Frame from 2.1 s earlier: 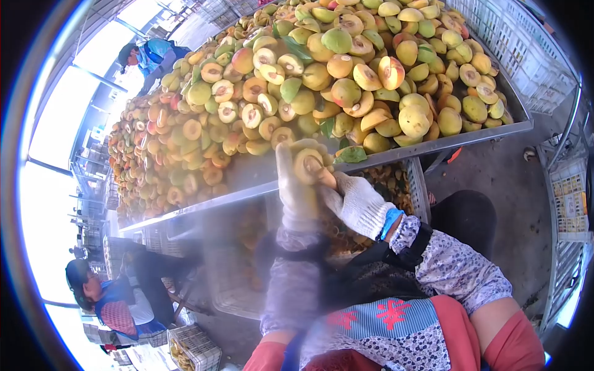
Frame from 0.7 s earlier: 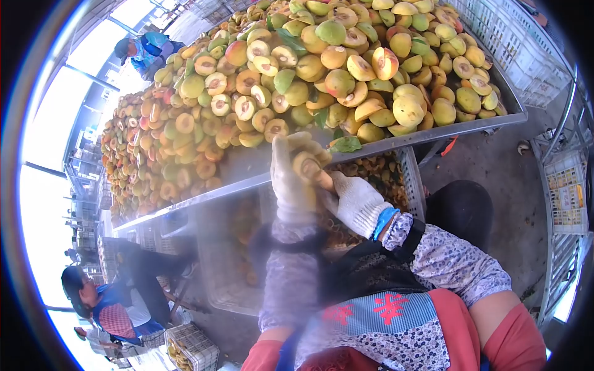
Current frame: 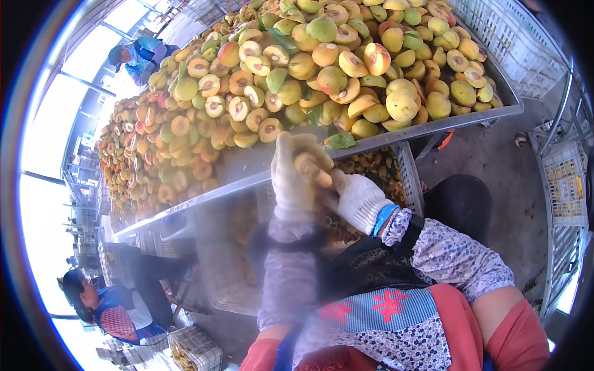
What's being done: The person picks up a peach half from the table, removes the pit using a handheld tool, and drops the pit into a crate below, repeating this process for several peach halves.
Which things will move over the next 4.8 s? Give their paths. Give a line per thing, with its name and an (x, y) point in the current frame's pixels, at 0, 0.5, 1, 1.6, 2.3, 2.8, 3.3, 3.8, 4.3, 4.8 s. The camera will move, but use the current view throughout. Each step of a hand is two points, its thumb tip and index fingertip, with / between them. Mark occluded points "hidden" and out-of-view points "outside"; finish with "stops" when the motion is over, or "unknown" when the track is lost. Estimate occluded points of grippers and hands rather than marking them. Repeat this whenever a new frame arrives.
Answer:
wooden-handled pitting tool: (320, 176) (325, 178) (321, 182) (320, 186) (329, 188) (313, 166) (320, 157) (315, 167) (315, 171) (327, 168)
yellow peach half: (245, 138) (245, 138) (245, 138) (245, 138) (245, 138) (245, 137) (293, 146) (292, 151) (297, 157) (310, 155)
left hand: (299, 141)/(312, 142) (290, 129)/(316, 134) (283, 135)/(310, 138) (293, 132)/(322, 148) (193, 169)/(191, 167) (241, 135)/(240, 124) (278, 134)/(282, 124) (262, 137)/(289, 125) (271, 143)/(278, 125) (279, 137)/(300, 122)
right hand: (325, 190)/(335, 188) (314, 187)/(313, 193) (315, 194)/(328, 218) (314, 194)/(334, 219) (330, 201)/(345, 193) (314, 183)/(322, 174) (319, 168)/(331, 165) (315, 179)/(323, 175) (309, 181)/(308, 189) (319, 177)/(320, 197)

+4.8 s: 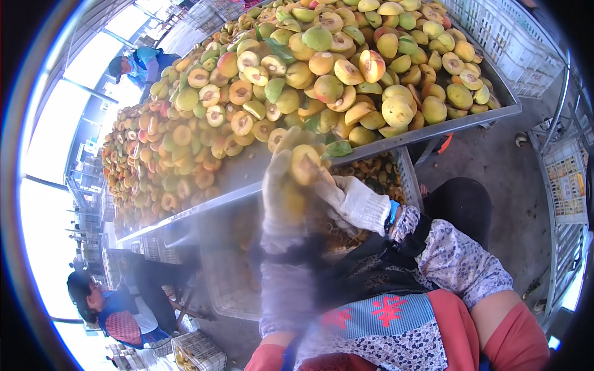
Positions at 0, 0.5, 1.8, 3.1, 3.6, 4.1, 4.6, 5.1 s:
wooden-handled pitting tool: (324, 176) (319, 188) (318, 213) (317, 177) (316, 177) (318, 184) (318, 193) (319, 202)
yellow peach half: (305, 164) (303, 172) (271, 189) hidden hidden hidden hidden hidden
yellow peach half: (278, 140) (278, 140) (278, 140) (292, 165) (288, 170) (295, 174) (299, 180) (293, 181)
left hand: (276, 147)/(297, 131) (286, 146)/(305, 152) (244, 164)/(259, 167) (265, 139)/(294, 135) (260, 147)/(295, 146) (276, 144)/(310, 152) (277, 147)/(309, 154) (274, 146)/(294, 146)
right hand: (316, 185)/(318, 204) (310, 199)/(316, 214) (321, 221)/(328, 216) (314, 189)/(322, 189) (315, 186)/(328, 187) (317, 197)/(326, 198) (315, 202)/(323, 227) (315, 212)/(320, 222)

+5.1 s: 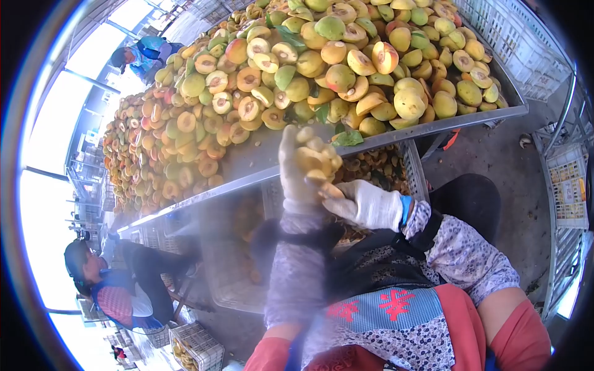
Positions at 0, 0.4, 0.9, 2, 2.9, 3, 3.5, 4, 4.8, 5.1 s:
wooden-handled pitting tool: (329, 191) (344, 204) (351, 144) (333, 157) (325, 170) (329, 162) (330, 169) (332, 176) (338, 183) (332, 189)
yellow peach half: (274, 118) (274, 118) (271, 121) (310, 151) (307, 153) (310, 147) (316, 152) (321, 157) (332, 164) (320, 162)
left hand: (286, 132)/(306, 133) (211, 171)/(207, 175) (284, 116)/(278, 115) (295, 133)/(304, 123) (284, 131)/(293, 118) (286, 129)/(299, 114) (301, 136)/(309, 132) (309, 135)/(324, 139) (332, 139)/(334, 156) (294, 130)/(309, 141)
right hand: (326, 201)/(330, 212) (352, 211)/(351, 206) (350, 159)/(355, 154) (333, 168)/(345, 163) (317, 183)/(320, 208) (321, 175)/(328, 192) (321, 184)/(332, 198) (328, 185)/(335, 214) (332, 190)/(349, 220) (330, 197)/(340, 219)

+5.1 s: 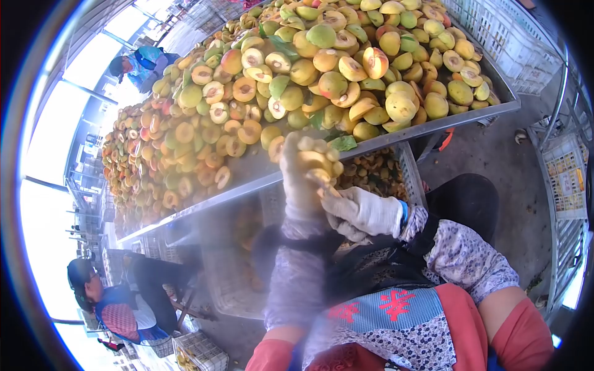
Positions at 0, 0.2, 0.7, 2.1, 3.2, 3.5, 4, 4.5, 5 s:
wooden-handled pitting tool: (328, 193) (343, 197) (344, 179) (320, 175) (329, 183) (329, 178) (332, 188) (351, 209) (378, 136)
yellow peach half: (315, 167) (244, 189) hidden hidden hidden hidden hidden hidden hidden
yellow-orange peach half: (278, 149) (278, 149) (275, 145) (302, 164) (316, 165) (319, 162) (323, 167) (239, 200) hidden
left hand: (289, 138)/(304, 147) (222, 172)/(235, 169) (287, 142)/(267, 143) (277, 147)/(300, 140) (309, 137)/(323, 144) (304, 138)/(322, 140) (310, 135)/(331, 148) (212, 179)/(231, 170) (348, 135)/(333, 132)
right hand: (326, 200)/(336, 222) (342, 208)/(354, 204) (346, 190)/(359, 181) (314, 186)/(317, 193) (323, 193)/(334, 218) (329, 188)/(332, 219) (328, 192)/(339, 222) (349, 220)/(363, 213) (377, 155)/(380, 154)

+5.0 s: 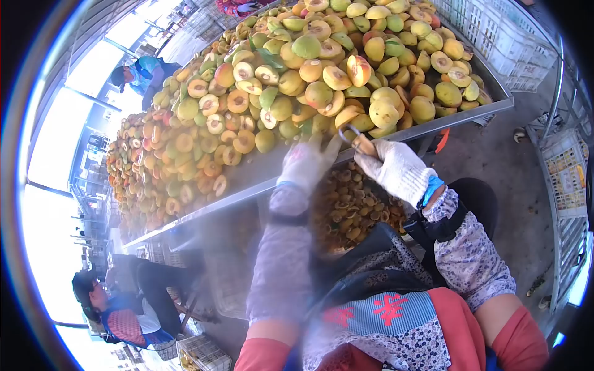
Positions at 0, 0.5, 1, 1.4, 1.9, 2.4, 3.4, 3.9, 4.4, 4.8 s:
wooden-handled pitting tool: (361, 144) (371, 123) (361, 126) (349, 136) (318, 156) (310, 168) (308, 189) (314, 192) stops
green-skinned peach half: (265, 141) (265, 141) (265, 141) (264, 141) (274, 147) (292, 164) (293, 179) (302, 179) (306, 176) (306, 183)
green leaf: (324, 149) (325, 147) (289, 159) hidden hidden hidden hidden hidden hidden hidden
orange peach half: hidden hidden (317, 144) (330, 146) stops
left hand: (333, 144)/(320, 140) (315, 137)/(309, 139) (293, 152)/(294, 152) (270, 154)/(263, 149) (266, 135)/(267, 128) (259, 148)/(290, 141) (262, 154)/(295, 161) (286, 152)/(309, 171) (286, 150)/(314, 164) (293, 153)/(316, 169)
right hand: (360, 162)/(364, 161) (365, 141)/(372, 146) (356, 144)/(362, 145) (345, 154)/(350, 153) (320, 170)/(328, 163) (310, 178)/(324, 175) (303, 203)/(310, 201) (303, 206)/(327, 220) (304, 200)/(325, 219) (310, 203)/(329, 225)

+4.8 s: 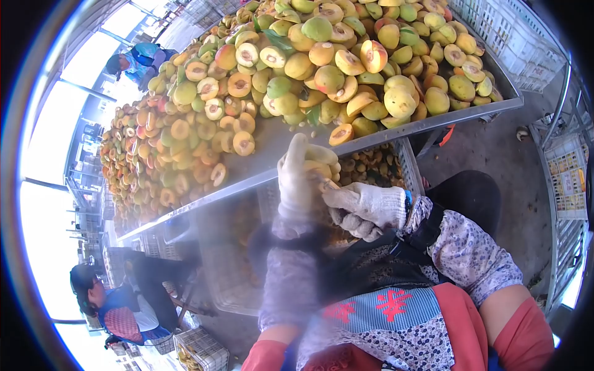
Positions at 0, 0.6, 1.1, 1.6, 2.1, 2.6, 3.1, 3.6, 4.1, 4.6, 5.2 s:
wooden-handled pitting tool: (328, 186) (329, 201) (323, 187) (314, 153) (314, 158) (311, 176) (316, 183) (311, 177) (345, 192) (339, 178) (317, 155)
green-skinned peach half: (316, 173) (284, 176) hidden hidden hidden hidden hidden hidden hidden hidden hidden
orange peach half: (243, 143) (243, 143) (243, 143) (273, 141) (293, 152) (294, 157) (300, 166) (296, 163) (262, 175) hidden hidden
orange peach half: (218, 175) (218, 175) (218, 175) (218, 175) (218, 175) (218, 175) (218, 175) (218, 175) (218, 175) (245, 165) (289, 151)
left hand: (304, 140)/(328, 158) (255, 151)/(269, 156) (231, 142)/(220, 140) (266, 119)/(266, 117) (267, 136)/(290, 128) (262, 137)/(293, 140) (279, 129)/(303, 153) (263, 133)/(294, 144) (221, 154)/(243, 153) (219, 169)/(206, 171) (276, 125)/(290, 123)
right hand: (322, 195)/(341, 219) (328, 214)/(339, 216) (326, 201)/(339, 190) (313, 169)/(317, 160) (314, 169)/(325, 170) (305, 187)/(307, 196) (309, 193)/(321, 213) (308, 189)/(318, 214) (346, 202)/(360, 197) (339, 191)/(354, 181) (315, 170)/(324, 163)

